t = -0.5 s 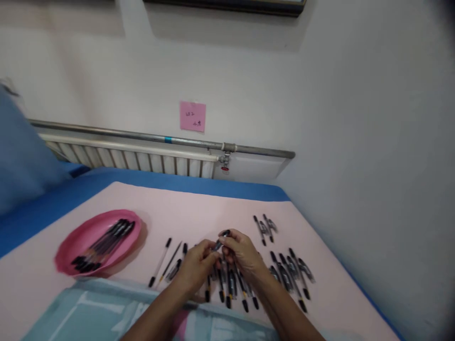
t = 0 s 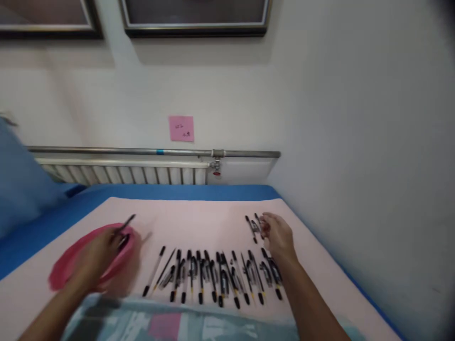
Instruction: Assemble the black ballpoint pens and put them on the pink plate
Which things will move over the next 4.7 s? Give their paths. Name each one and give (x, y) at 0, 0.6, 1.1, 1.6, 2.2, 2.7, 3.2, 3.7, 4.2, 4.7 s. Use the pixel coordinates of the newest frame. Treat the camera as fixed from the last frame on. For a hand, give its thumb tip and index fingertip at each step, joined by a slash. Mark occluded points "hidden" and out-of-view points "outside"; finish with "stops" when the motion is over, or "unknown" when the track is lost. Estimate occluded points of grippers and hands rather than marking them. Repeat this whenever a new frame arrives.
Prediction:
clear pen barrel with black grip: (251, 229) (251, 229) (235, 223) (201, 240) (209, 246) (211, 247) (211, 249) (210, 250) (200, 242) (202, 242)
thin black ink refill: hidden hidden (250, 222) (252, 225) (241, 215) (237, 210) (235, 212) (223, 224) (206, 232) (207, 232)
left hand: (134, 235)/(135, 232) (177, 226)/(176, 221) (213, 232)/(213, 232) (207, 230)/(209, 234) (218, 238)/(219, 247) (220, 242)/(219, 254) (220, 244)/(220, 254) (220, 243)/(220, 251) (210, 232)/(213, 232) (211, 233)/(214, 234)
right hand: (265, 216)/(264, 215) (258, 236)/(254, 235) (242, 236)/(238, 232) (255, 231)/(249, 231) (242, 222)/(238, 221) (233, 215)/(234, 218) (232, 217)/(232, 220) (222, 227)/(222, 231) (260, 222)/(255, 223) (260, 230)/(255, 231)

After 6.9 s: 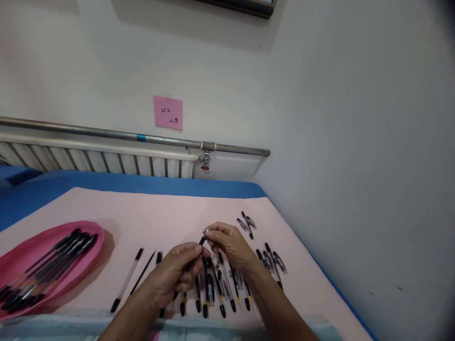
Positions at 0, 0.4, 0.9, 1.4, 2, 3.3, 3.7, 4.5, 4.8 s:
small silver pen tip: (206, 232) (204, 231) (206, 229) (205, 231) (206, 230) (206, 228) (206, 228) (206, 229) (213, 223)
right hand: (208, 231)/(205, 235) (205, 229)/(204, 233) (205, 229)/(201, 229) (205, 230)/(202, 232) (210, 228)/(202, 226) (207, 227)/(206, 231) (205, 230)/(206, 233) (208, 226)/(206, 231) (215, 220)/(212, 224)

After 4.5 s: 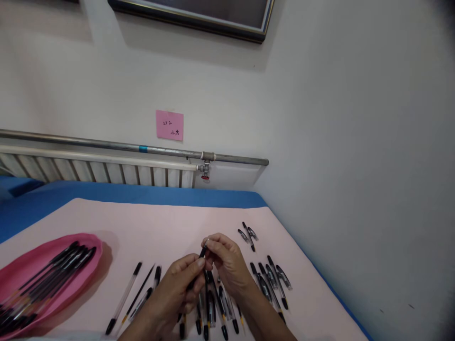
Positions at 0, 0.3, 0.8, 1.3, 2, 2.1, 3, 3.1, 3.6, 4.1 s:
clear pen barrel with black grip: (196, 269) (197, 269) (197, 268) (193, 270) (189, 273) (189, 273) (186, 280) (185, 280) (183, 280) (182, 279)
thin black ink refill: hidden (205, 254) (204, 253) (202, 255) (197, 259) (197, 259) (198, 257) (198, 259) (195, 260) hidden
small silver pen tip: (206, 242) (213, 235) (214, 235) (211, 238) (203, 245) (203, 245) (207, 240) (206, 241) (202, 246) (197, 251)
left hand: (204, 257)/(207, 268) (206, 257)/(210, 268) (207, 256)/(208, 266) (202, 253)/(203, 262) (198, 254)/(200, 258) (198, 254)/(200, 257) (198, 255)/(199, 259) (198, 255)/(199, 260) (198, 255)/(198, 259) (196, 252)/(195, 261)
right hand: (209, 239)/(206, 244) (215, 232)/(212, 236) (215, 234)/(212, 237) (212, 237)/(209, 237) (207, 242)/(204, 244) (206, 243)/(203, 245) (210, 237)/(206, 240) (208, 239)/(203, 241) (203, 244)/(199, 246) (198, 250)/(196, 252)

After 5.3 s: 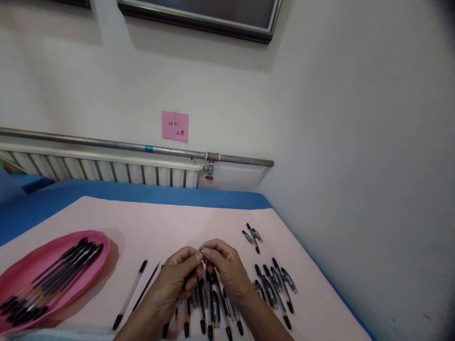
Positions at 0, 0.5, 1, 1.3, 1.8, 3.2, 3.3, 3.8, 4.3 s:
clear pen barrel with black grip: (187, 278) (188, 281) (189, 281) (192, 281) (195, 280) (196, 281) (196, 282) (194, 282) (192, 282)
small silver pen tip: (203, 250) (213, 240) (212, 240) (226, 232) (229, 231) (218, 239) (217, 240) (214, 243) (215, 245)
left hand: (202, 252)/(199, 265) (204, 256)/(202, 265) (205, 255)/(202, 268) (207, 257)/(204, 269) (206, 257)/(205, 266) (209, 258)/(207, 269) (208, 257)/(208, 268) stops
right hand: (204, 249)/(202, 251) (213, 239)/(211, 242) (214, 239)/(210, 241) (225, 232)/(226, 234) (229, 229)/(231, 230) (220, 235)/(224, 231) (220, 235)/(223, 231) (217, 237)/(219, 233) (216, 243)/(217, 234)

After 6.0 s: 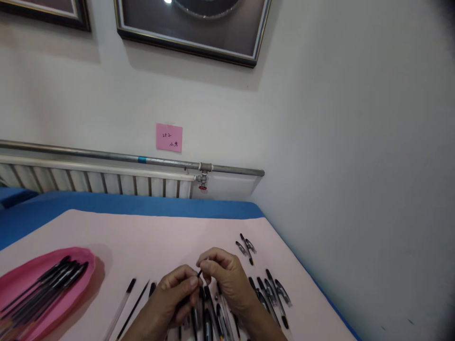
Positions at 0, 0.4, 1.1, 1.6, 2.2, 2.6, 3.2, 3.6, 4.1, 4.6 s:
clear pen barrel with black grip: (184, 298) (184, 298) (183, 286) (184, 290) (183, 297) (183, 292) (186, 291) (187, 289) stops
small silver pen tip: (203, 268) (202, 267) (197, 261) (197, 264) (198, 270) (197, 265) (201, 262) stops
left hand: (199, 272)/(197, 284) (198, 272)/(199, 283) (194, 270)/(197, 278) (197, 272)/(197, 286) (198, 273)/(200, 284) (198, 272)/(199, 283) (200, 276)/(204, 269) (201, 276)/(201, 266) (202, 276)/(200, 271) (201, 277)/(198, 274)
right hand: (202, 261)/(200, 265) (201, 258)/(201, 264) (202, 257)/(192, 255) (199, 261)/(191, 260) (198, 263)/(196, 265) (199, 262)/(194, 266) (202, 259)/(195, 261) (203, 258)/(196, 258) (206, 252)/(199, 255) (243, 252)/(237, 250)

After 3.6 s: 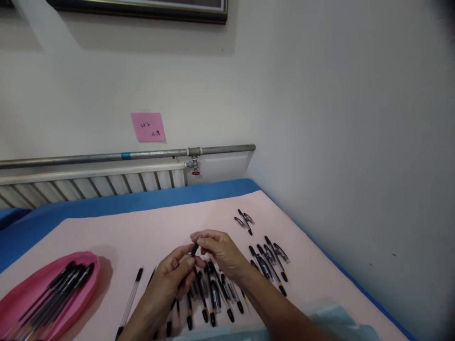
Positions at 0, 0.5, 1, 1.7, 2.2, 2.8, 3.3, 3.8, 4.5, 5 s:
clear pen barrel with black grip: (186, 268) (186, 267) (187, 265) (186, 267) (186, 268) (186, 268) (133, 260) hidden hidden hidden
clear and black pen cap: (239, 223) (239, 223) (237, 220) (206, 229) (196, 245) (195, 248) (143, 242) hidden hidden hidden
clear pen barrel with black grip: (245, 222) (245, 222) (245, 222) (245, 222) (245, 222) (245, 222) (245, 222) (245, 222) (242, 220) (234, 218)
thin black ink refill: hidden hidden hidden hidden (245, 222) (245, 222) (245, 222) (245, 222) (238, 217) (231, 215)
left hand: (197, 254)/(198, 246) (199, 254)/(198, 250) (198, 256)/(198, 253) (199, 255)/(198, 252) (198, 255)/(197, 258) (197, 254)/(196, 257) (143, 253)/(143, 256) unknown
right hand: (198, 238)/(192, 239) (201, 232)/(196, 236) (241, 225)/(235, 225) (208, 229)/(204, 221) (196, 239)/(194, 235) (194, 244)/(192, 241) (223, 218)/(220, 214) (256, 223)/(251, 222) (242, 221)/(241, 221) (234, 223)/(232, 224)

